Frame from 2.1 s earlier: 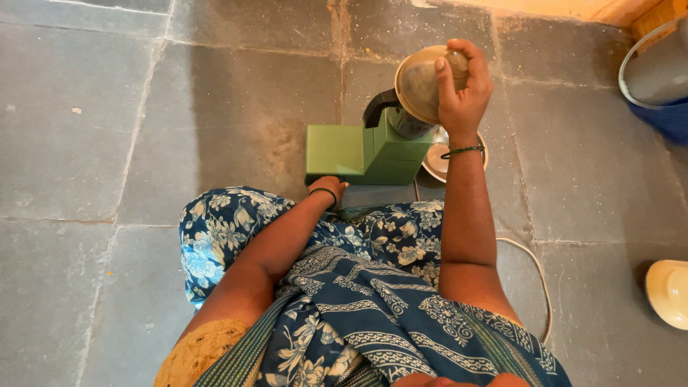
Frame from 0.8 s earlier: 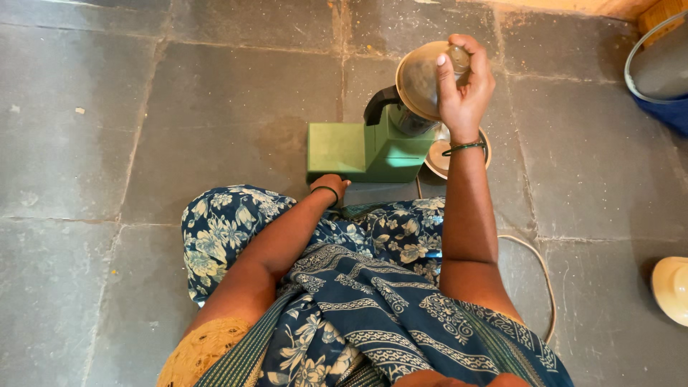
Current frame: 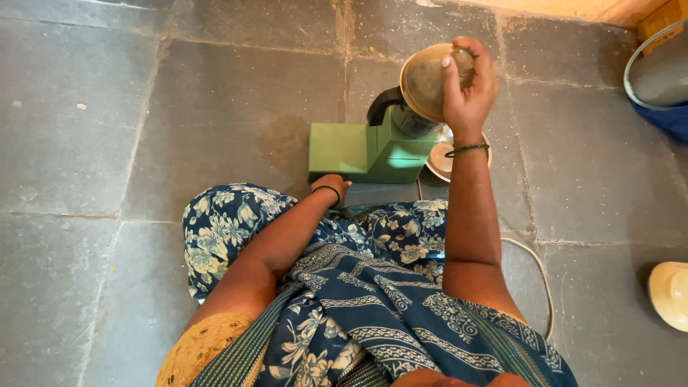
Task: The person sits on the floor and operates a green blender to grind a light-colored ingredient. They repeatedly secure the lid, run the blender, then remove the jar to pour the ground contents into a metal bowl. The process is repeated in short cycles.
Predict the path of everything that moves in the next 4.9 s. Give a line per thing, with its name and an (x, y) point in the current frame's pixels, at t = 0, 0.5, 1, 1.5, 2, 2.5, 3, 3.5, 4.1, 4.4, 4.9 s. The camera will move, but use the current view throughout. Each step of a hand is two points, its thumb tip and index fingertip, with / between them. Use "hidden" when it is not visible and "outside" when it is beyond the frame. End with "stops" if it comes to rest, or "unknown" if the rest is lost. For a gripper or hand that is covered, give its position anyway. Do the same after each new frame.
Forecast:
right hand: (449, 57)/(460, 41) (451, 59)/(463, 44) (451, 59)/(464, 44) (450, 59)/(463, 44) (451, 59)/(463, 44) (450, 59)/(464, 44) (452, 58)/(465, 43) (486, 116)/(488, 99) (477, 83)/(484, 80) (433, 43)/(455, 31) (442, 49)/(458, 41)

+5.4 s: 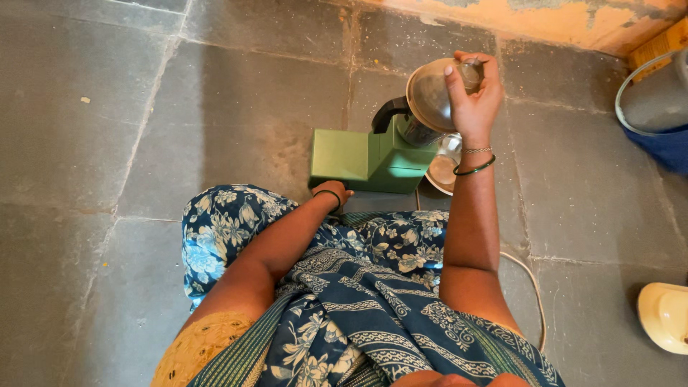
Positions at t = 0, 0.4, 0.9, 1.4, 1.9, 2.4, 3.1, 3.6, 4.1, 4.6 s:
translucent domed blender lid: (443, 95) (444, 95) (444, 95) (444, 95) (444, 94) (445, 95) (326, 153) (333, 147) (340, 152) (340, 152)
left hand: (353, 192)/(338, 198) (354, 192)/(339, 196) (354, 192)/(339, 196) (354, 192)/(339, 197) (354, 192)/(338, 200) (354, 191)/(339, 197) (354, 192)/(345, 184) (351, 187)/(340, 185) (353, 191)/(340, 191) (349, 188)/(336, 191)
right hand: (449, 68)/(464, 61) (449, 68)/(465, 61) (450, 68)/(466, 61) (451, 67)/(466, 60) (452, 67)/(465, 59) (454, 70)/(468, 62) (318, 157)/(332, 128) (325, 149)/(342, 121) (390, 138)/(422, 109) (425, 134)/(450, 138)

